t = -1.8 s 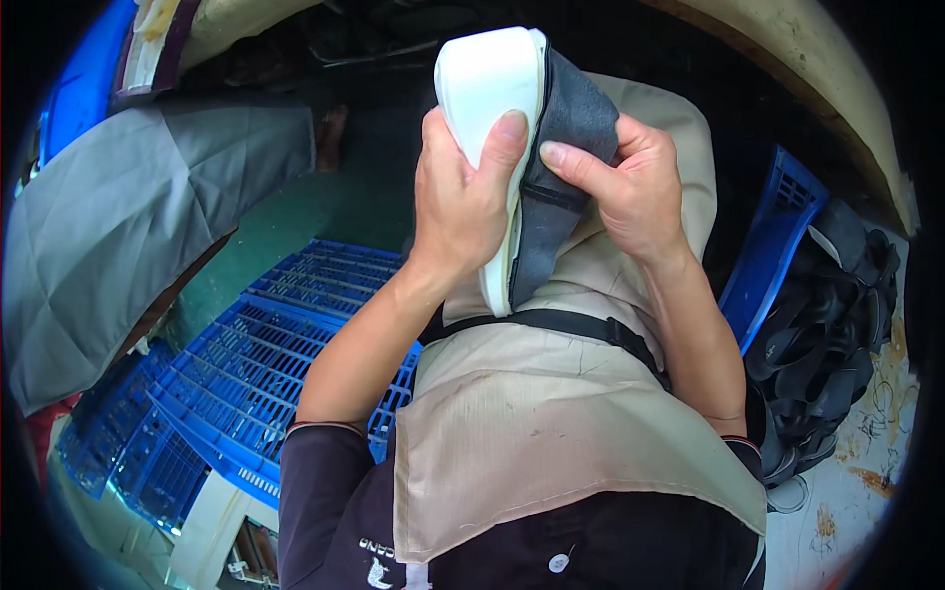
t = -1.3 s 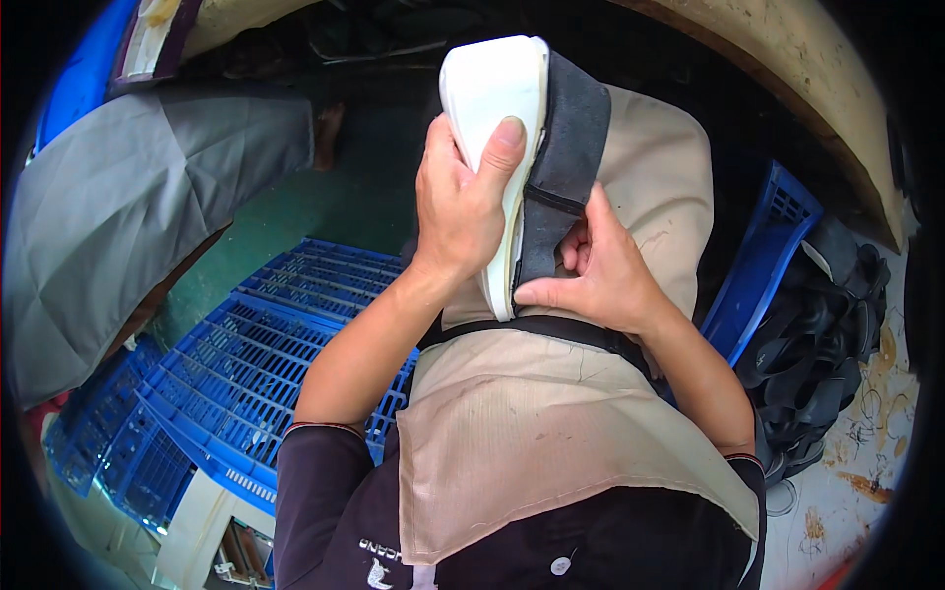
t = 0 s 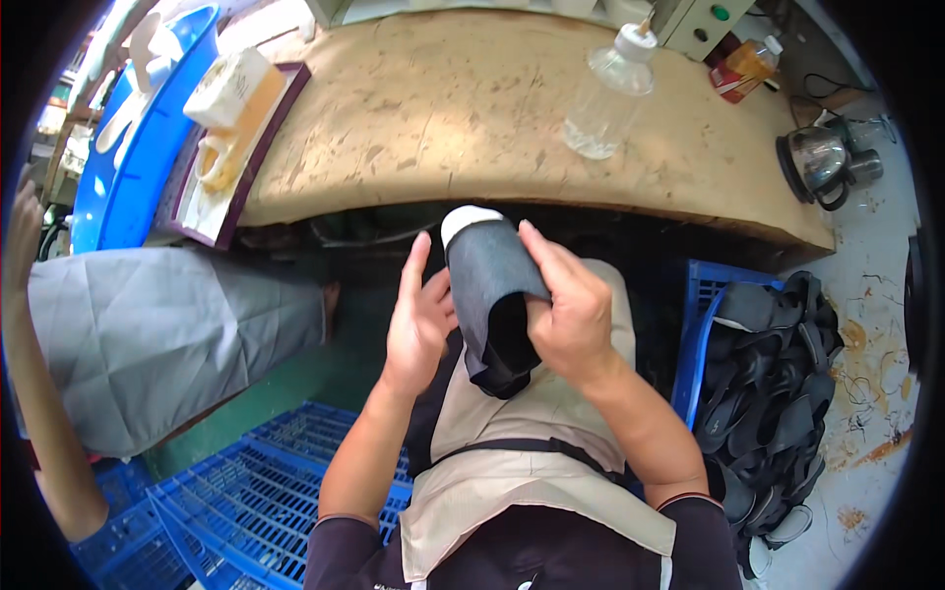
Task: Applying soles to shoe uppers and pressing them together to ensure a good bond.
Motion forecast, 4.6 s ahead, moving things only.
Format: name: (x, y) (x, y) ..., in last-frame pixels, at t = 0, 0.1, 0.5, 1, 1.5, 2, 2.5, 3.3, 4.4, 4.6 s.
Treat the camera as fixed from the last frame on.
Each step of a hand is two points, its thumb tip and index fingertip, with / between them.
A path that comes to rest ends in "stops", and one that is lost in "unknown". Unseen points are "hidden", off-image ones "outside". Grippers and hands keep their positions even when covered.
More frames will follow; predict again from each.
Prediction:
black sandal with white wedge sole: (495, 299) (494, 302) (440, 311) (381, 344) (417, 342) (406, 349) (392, 352) (402, 351) (465, 289) (476, 319)
clear squeeze bottle with needle tip: (608, 96) (608, 96) (608, 96) (598, 131) (577, 296) (580, 292) (568, 291) (587, 273) (682, 128) (682, 128)
left hand: (445, 296)/(442, 241) (503, 332)/(458, 242) (440, 317)/(397, 238) (379, 351)/(350, 281) (414, 355)/(395, 294) (400, 354)/(387, 297) (379, 359)/(380, 301) (395, 365)/(388, 306) (465, 297)/(430, 240) (469, 332)/(447, 271)
right hand: (515, 294)/(520, 231) (528, 290)/(529, 232) (625, 144)/(694, 80) (556, 162)/(585, 76) (580, 329)/(551, 281) (564, 330)/(529, 286) (537, 328)/(487, 287) (553, 320)/(503, 274) (524, 304)/(555, 215) (501, 313)/(493, 254)

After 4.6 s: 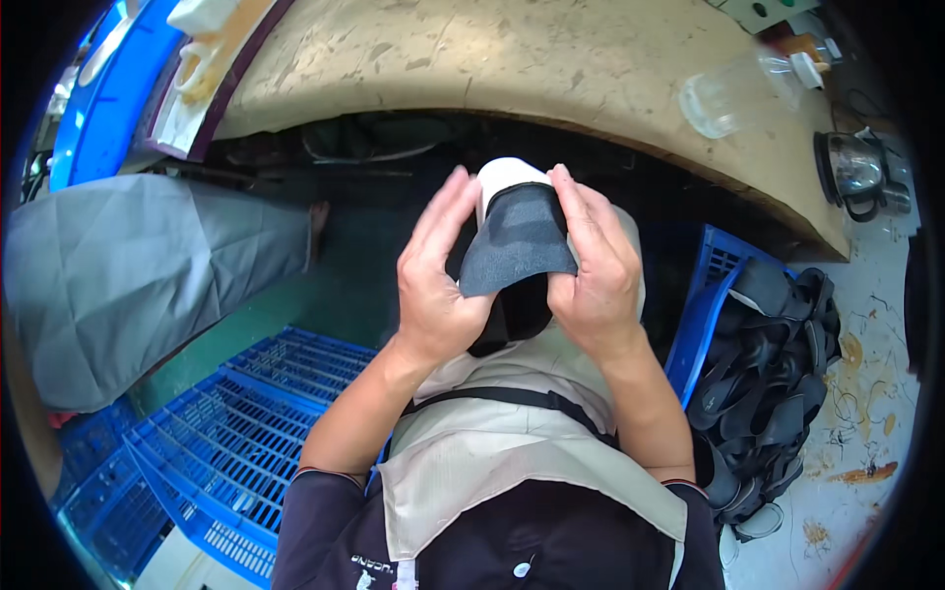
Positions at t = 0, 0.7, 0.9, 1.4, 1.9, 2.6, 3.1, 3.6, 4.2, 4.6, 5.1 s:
black sandal with white wedge sole: (517, 254) (473, 276) (480, 283) (529, 379) (544, 373) (517, 317) (495, 321) (490, 304) (453, 325) (325, 238) (440, 295)
left hand: (502, 270)/(483, 183) (440, 266)/(453, 220) (463, 272)/(466, 238) (521, 452)/(517, 423) (528, 361)/(532, 349) (513, 305)/(493, 249) (487, 342)/(464, 276) (455, 239)/(449, 268) (447, 282)/(427, 269) (201, 207)/(213, 212) (407, 245)/(402, 196)
right hand: (549, 250)/(555, 168) (496, 259)/(490, 225) (498, 268)/(500, 236) (563, 438)/(561, 413) (570, 370)/(568, 352) (524, 237)/(530, 251) (461, 233)/(462, 235) (479, 370)/(480, 249) (445, 365)/(455, 280) (486, 292)/(498, 185) (445, 256)/(433, 202)

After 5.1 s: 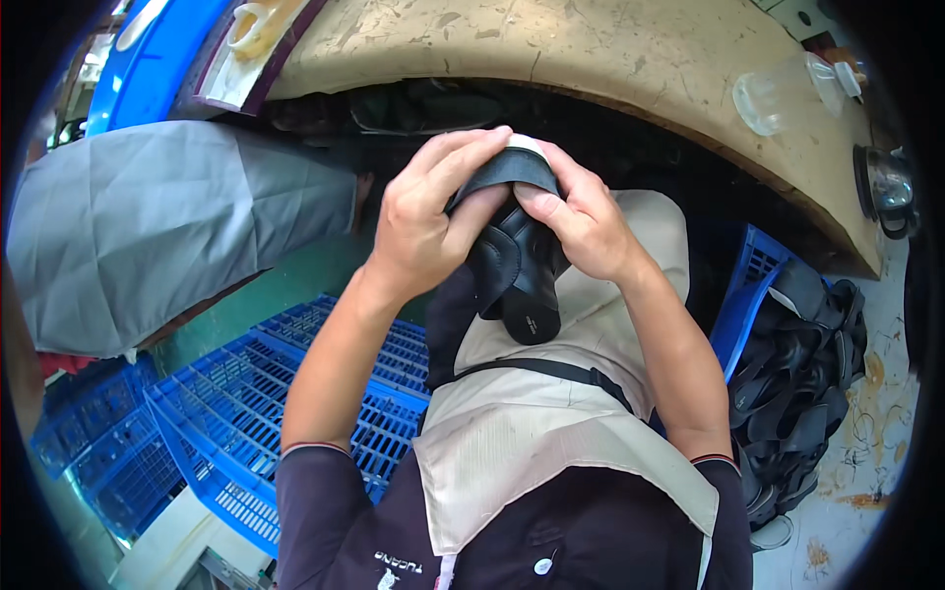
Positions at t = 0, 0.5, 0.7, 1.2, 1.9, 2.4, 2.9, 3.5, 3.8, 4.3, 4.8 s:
black sandal with white wedge sole: (514, 239) (531, 257) (537, 270) (554, 281) (579, 295) (579, 300) (559, 291) (502, 284) (474, 292) (453, 297) (436, 298)
left hand: (485, 184)/(485, 133) (515, 176)/(520, 162) (509, 187)/(507, 175) (543, 171)/(555, 184) (553, 213)/(560, 224) (541, 214)/(562, 225) (477, 201)/(535, 209) (406, 191)/(483, 211) (375, 212)/(461, 230) (339, 241)/(414, 219) (322, 262)/(401, 245)
right hand: (520, 201)/(509, 150) (553, 181)/(547, 167) (562, 197)/(558, 186) (595, 181)/(582, 197) (573, 187)/(594, 230) (585, 212)/(593, 251) (580, 222)/(575, 261) (560, 345)/(579, 335) (527, 325)/(550, 305) (466, 246)/(492, 276) (494, 260)/(497, 288)

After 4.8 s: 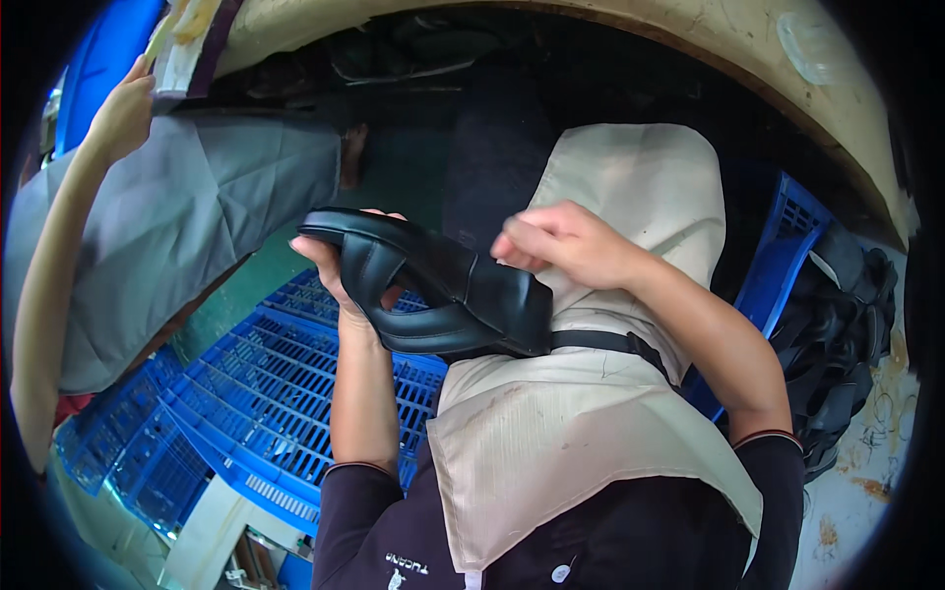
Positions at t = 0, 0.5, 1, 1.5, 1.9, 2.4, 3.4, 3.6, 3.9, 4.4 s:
black sandal with white wedge sole: (428, 283) (421, 289) (662, 218) (664, 201) (658, 193) (634, 194) (646, 213) (655, 213) (666, 225) (677, 233)
left hand: (280, 253)/(376, 216) (281, 258)/(367, 222) (607, 110)/(658, 142) (624, 163)/(626, 140) (639, 140)/(647, 122) (612, 129)/(613, 140) (646, 113)/(654, 124) (632, 132)/(636, 144) (651, 128)/(660, 148) (651, 168)/(642, 203)
right hand: (503, 226)/(510, 262) (513, 270)/(520, 277) (661, 167)/(631, 132) (685, 151)/(676, 141) (678, 158)/(666, 143) (656, 168)/(640, 148) (684, 167)/(655, 148) (699, 167)/(672, 148) (727, 185)/(690, 164) (753, 195)/(701, 163)

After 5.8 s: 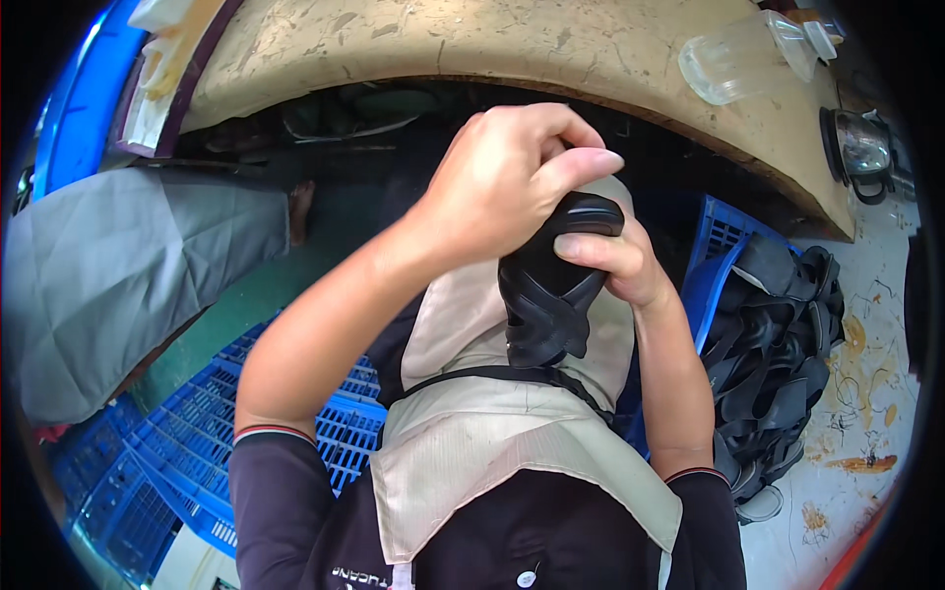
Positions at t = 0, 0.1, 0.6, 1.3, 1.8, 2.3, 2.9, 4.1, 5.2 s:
black sandal with white wedge sole: (557, 273) (542, 274) (512, 274) (495, 228) (430, 248) (456, 259) (432, 252) (444, 144) (429, 276)
left hand: (592, 143)/(580, 170) (600, 158)/(572, 175) (564, 154)/(544, 174) (449, 137)/(475, 169) (358, 188)/(395, 179) (373, 191)/(440, 188) (369, 206)/(409, 211) (261, 195)/(310, 149) (431, 293)/(398, 181)
right hand: (565, 244)/(544, 232) (548, 237)/(533, 235) (506, 228)/(513, 242) (559, 197)/(509, 202) (460, 264)/(459, 248) (498, 135)/(435, 163) (461, 273)/(473, 219) (606, 169)/(552, 137) (440, 290)/(445, 229)

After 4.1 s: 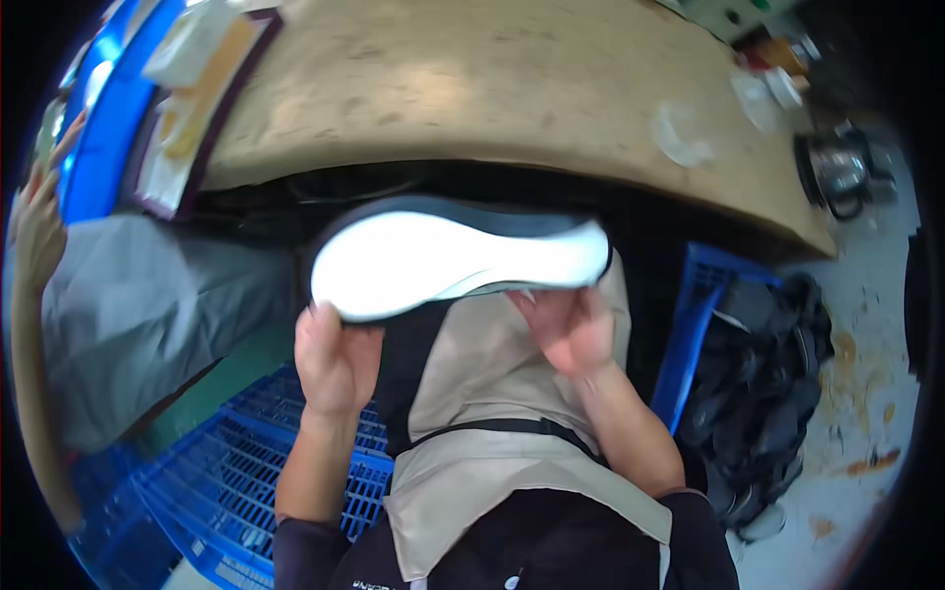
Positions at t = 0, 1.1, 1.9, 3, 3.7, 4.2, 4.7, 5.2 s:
black sandal with white wedge sole: (458, 258) (441, 351) (450, 349) (439, 347) (466, 342) (405, 350) (444, 362) (420, 336)
left hand: (319, 300)/(351, 257) (443, 365)/(412, 270) (446, 361)/(431, 257) (409, 309)/(410, 261) (451, 322)/(431, 275) (343, 310)/(354, 288) (379, 314)/(400, 297) (378, 316)/(403, 264)
right hand: (583, 265)/(540, 241) (451, 363)/(453, 310) (442, 310)/(431, 262) (442, 306)/(435, 264) (494, 358)/(490, 333) (448, 391)/(452, 359) (434, 354)/(441, 343) (532, 321)/(525, 252)

